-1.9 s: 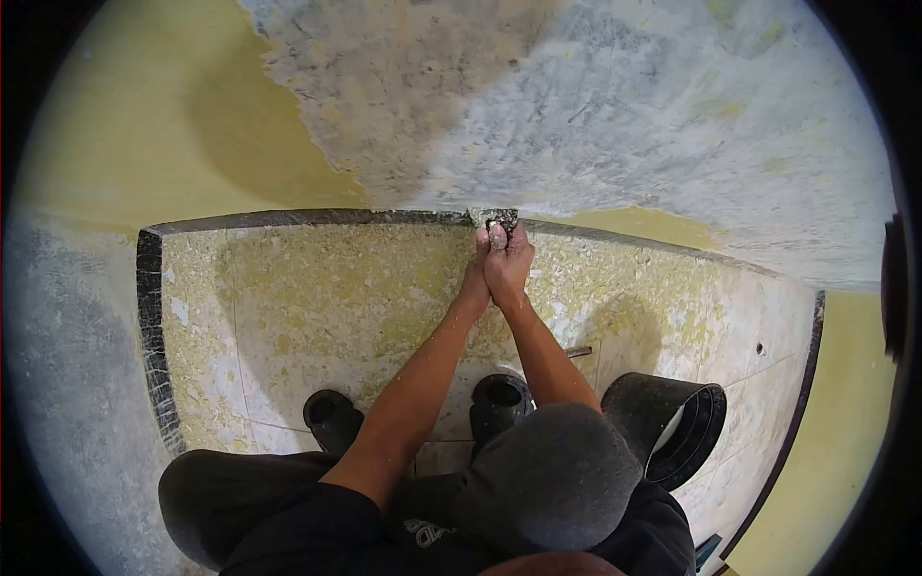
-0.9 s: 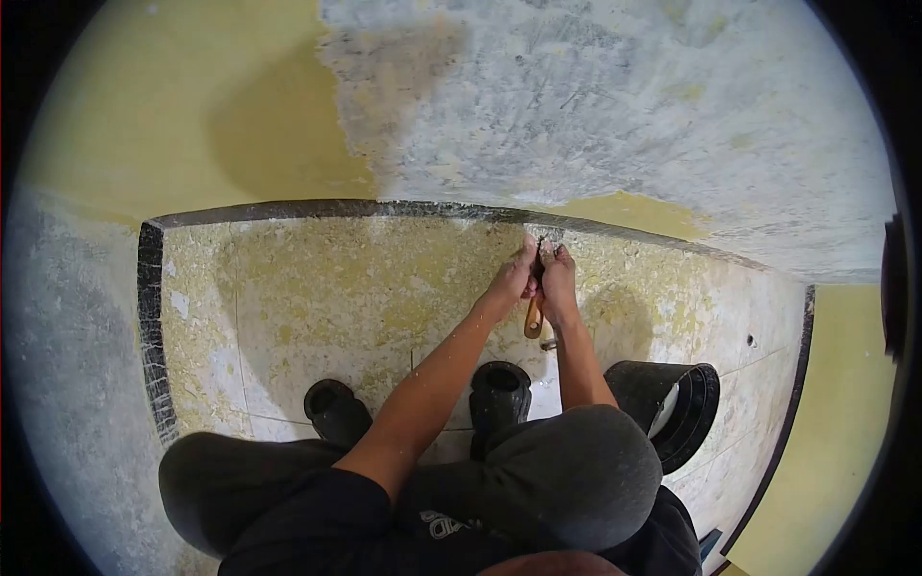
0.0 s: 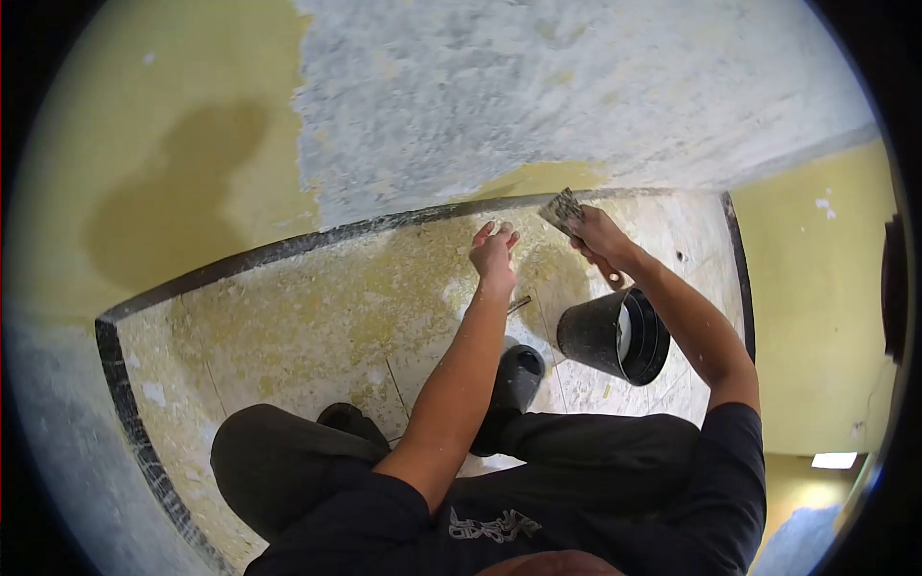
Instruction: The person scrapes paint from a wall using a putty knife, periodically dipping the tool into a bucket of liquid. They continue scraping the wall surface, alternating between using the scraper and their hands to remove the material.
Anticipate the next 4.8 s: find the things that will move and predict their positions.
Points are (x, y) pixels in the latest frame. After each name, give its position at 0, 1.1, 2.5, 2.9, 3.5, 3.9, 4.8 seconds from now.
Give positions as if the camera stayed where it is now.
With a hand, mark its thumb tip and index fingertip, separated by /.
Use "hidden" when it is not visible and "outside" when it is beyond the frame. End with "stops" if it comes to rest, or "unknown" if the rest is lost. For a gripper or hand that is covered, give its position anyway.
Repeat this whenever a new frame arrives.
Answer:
putty knife with wooden handle: (583, 235) (570, 208) (569, 189) (585, 213) (637, 322) (631, 332) (573, 190)
left hand: (505, 223)/(494, 225) (563, 198)/(546, 188) (543, 180)/(556, 180) (531, 203)/(527, 203) (594, 245)/(600, 239) (614, 255)/(610, 252) (539, 183)/(558, 182)
right hand: (573, 224)/(574, 231) (572, 193)/(564, 189) (558, 185)/(571, 180) (588, 222)/(586, 215) (639, 334)/(640, 335) (640, 343)/(623, 329) (560, 185)/(573, 187)

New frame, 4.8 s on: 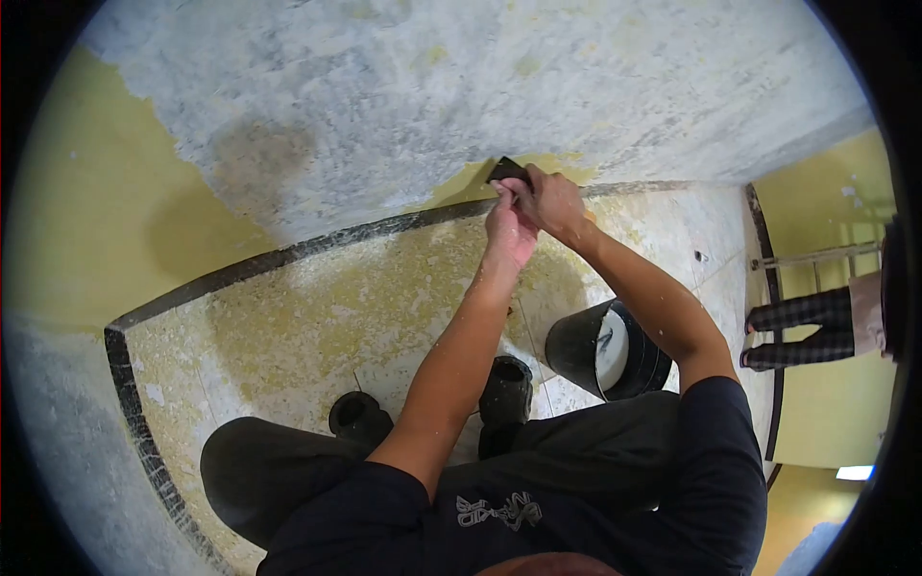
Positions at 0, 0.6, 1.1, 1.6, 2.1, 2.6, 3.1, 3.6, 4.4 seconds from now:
putty knife with wooden handle: (530, 187) (529, 179) (515, 194) (500, 197) (510, 197) (506, 187) (504, 187) (505, 183) (514, 187)
left hand: (493, 183)/(514, 180) (501, 171)/(524, 162) (496, 188)/(515, 187) (483, 189)/(494, 186) (494, 190)/(502, 187) (487, 180)/(496, 178) (488, 183)/(497, 179) (488, 176)/(500, 175) (495, 183)/(508, 180)
right hand: (508, 183)/(530, 184) (497, 175)/(517, 171) (507, 184)/(521, 190) (496, 187)/(490, 192) (502, 188)/(506, 191) (499, 174)/(501, 176) (499, 178)/(506, 179) (502, 175)/(512, 180) (508, 182)/(519, 188)

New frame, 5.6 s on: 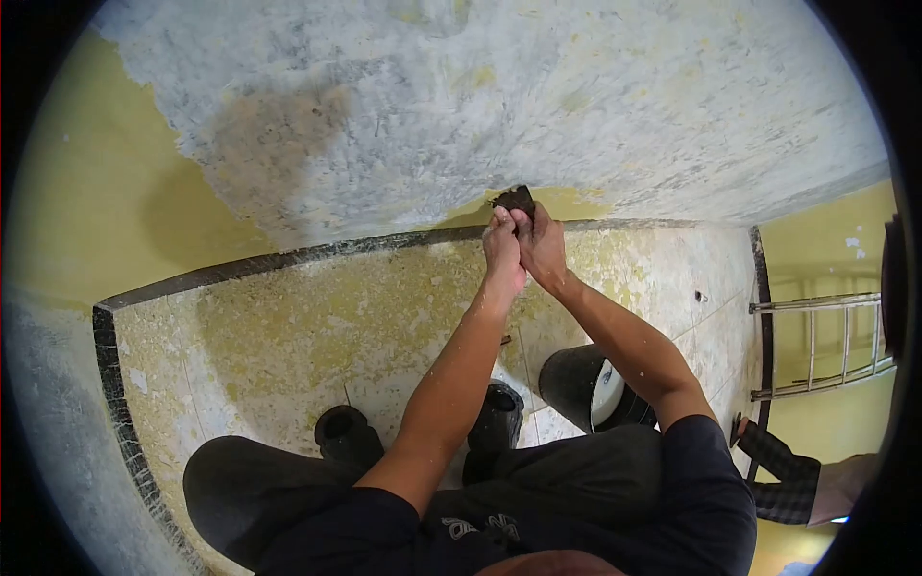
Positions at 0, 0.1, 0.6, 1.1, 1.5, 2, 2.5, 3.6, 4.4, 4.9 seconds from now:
putty knife with wooden handle: (520, 216) (526, 218) (530, 217) (512, 210) (526, 218) (510, 212) (527, 220) (496, 227) (494, 238) (495, 238)
left hand: (507, 212)/(512, 207) (507, 214)/(514, 210) (510, 212)/(521, 211) (494, 205)/(505, 203) (504, 212)/(518, 207) (489, 209)/(504, 206) (503, 211)/(519, 212) (473, 217)/(492, 210) (470, 227)/(484, 220) (474, 228)/(499, 225)
right hand: (517, 208)/(526, 216) (521, 211)/(526, 219) (525, 212)/(530, 215) (508, 210)/(519, 216) (514, 213)/(524, 217) (505, 207)/(518, 212) (516, 213)/(526, 213) (474, 229)/(482, 220) (465, 233)/(478, 226) (488, 240)/(497, 229)

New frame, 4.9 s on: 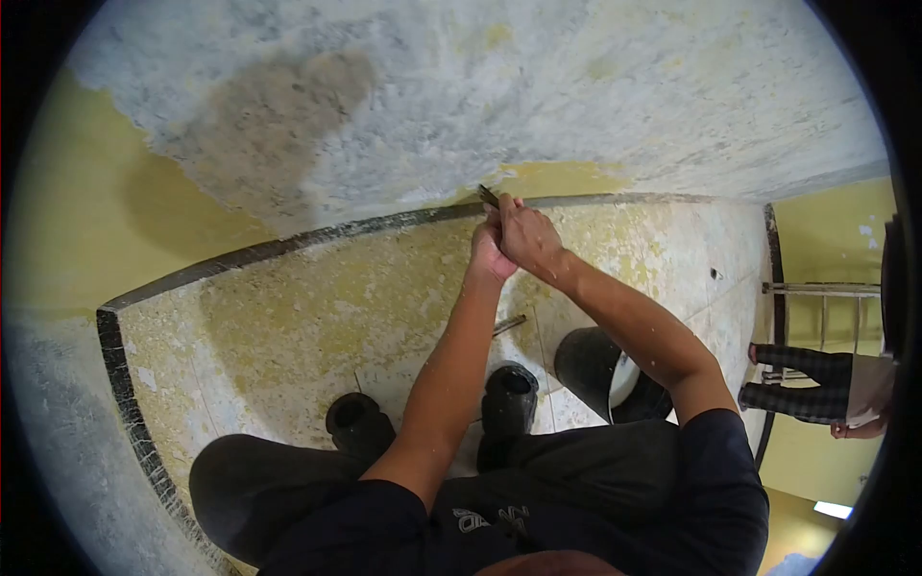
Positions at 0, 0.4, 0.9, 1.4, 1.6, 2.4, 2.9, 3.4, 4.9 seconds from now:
putty knife with wooden handle: (509, 215) (519, 215) (504, 218) (511, 214) (490, 218) (515, 232) (509, 212) (503, 215) (491, 216)
left hand: (486, 203)/(512, 200) (502, 204)/(517, 197) (499, 204)/(511, 205) (504, 204)/(510, 199) (489, 210)/(495, 204) (489, 211)/(510, 215) (492, 209)/(514, 193) (490, 215)/(506, 201) (469, 210)/(493, 211)
right hand: (502, 217)/(511, 205) (521, 234)/(522, 202) (517, 234)/(514, 208) (516, 225)/(517, 215) (498, 232)/(499, 218) (517, 233)/(503, 208) (505, 228)/(504, 200) (503, 226)/(491, 197) (468, 228)/(480, 207)

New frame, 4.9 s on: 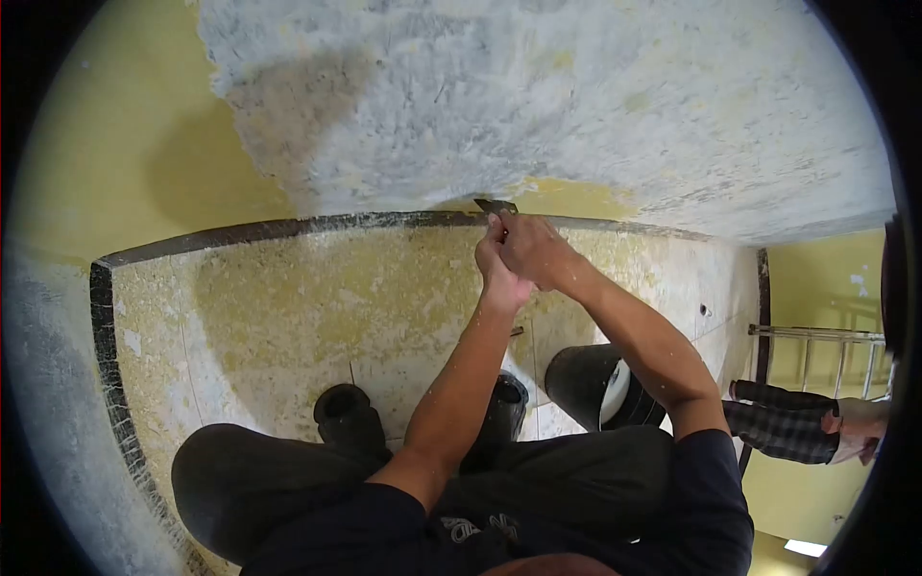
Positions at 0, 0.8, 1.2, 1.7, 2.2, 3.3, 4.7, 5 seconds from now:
putty knife with wooden handle: (511, 223) (504, 219) (501, 222) (496, 224) (495, 220) (555, 209) (551, 209) (553, 216)
left hand: (491, 216)/(515, 219) (488, 211)/(508, 214) (479, 219)/(496, 225) (474, 218)/(492, 224) (472, 210)/(494, 219) (526, 192)/(550, 201) (518, 195)/(552, 194) (523, 200)/(548, 204)
right hand: (490, 231)/(501, 214) (496, 241)/(499, 227) (498, 253)/(498, 236) (485, 244)/(494, 236) (488, 246)/(493, 223) (553, 227)/(556, 229) (547, 223)/(559, 234) (559, 247)/(549, 217)

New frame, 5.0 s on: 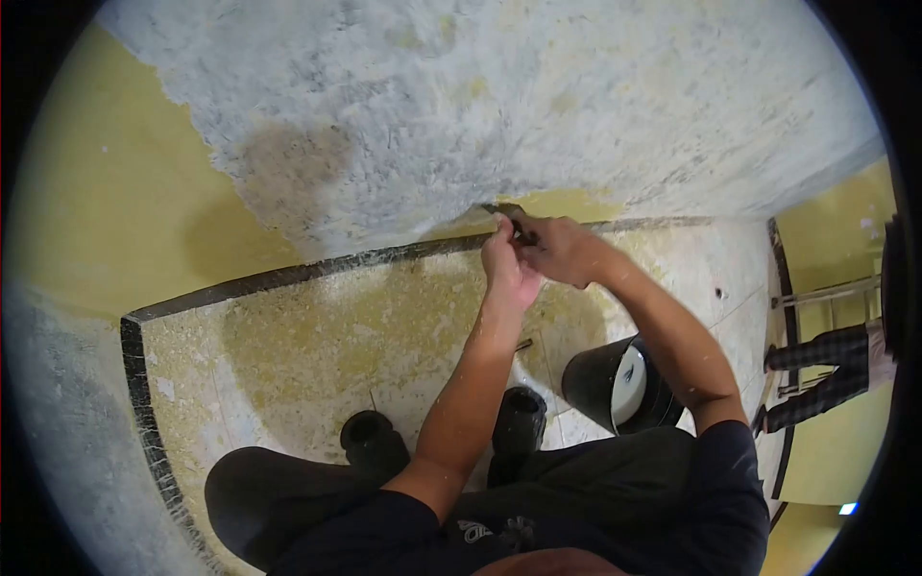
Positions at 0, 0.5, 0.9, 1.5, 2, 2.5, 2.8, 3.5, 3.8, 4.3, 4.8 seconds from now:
putty knife with wooden handle: (524, 226) (569, 235) (540, 224) (647, 395) (676, 372) (708, 341) (557, 216) (544, 213) (534, 221) (572, 231) (594, 206)
left hand: (497, 217)/(521, 216) (547, 222)/(558, 228) (513, 218)/(526, 216) (656, 320)/(665, 313) (639, 385)/(640, 378) (668, 321)/(677, 309) (534, 222)/(565, 215) (515, 205)/(546, 201) (494, 221)/(512, 211) (495, 275)/(540, 241) (506, 255)/(525, 212)
right hand: (530, 252)/(519, 228) (569, 246)/(575, 228) (534, 231)/(543, 226) (646, 396)/(639, 393) (648, 412)/(646, 399) (707, 342)/(712, 339) (553, 221)/(565, 220) (518, 208)/(534, 203) (506, 218)/(518, 209) (564, 222)/(568, 222) (578, 200)/(583, 192)

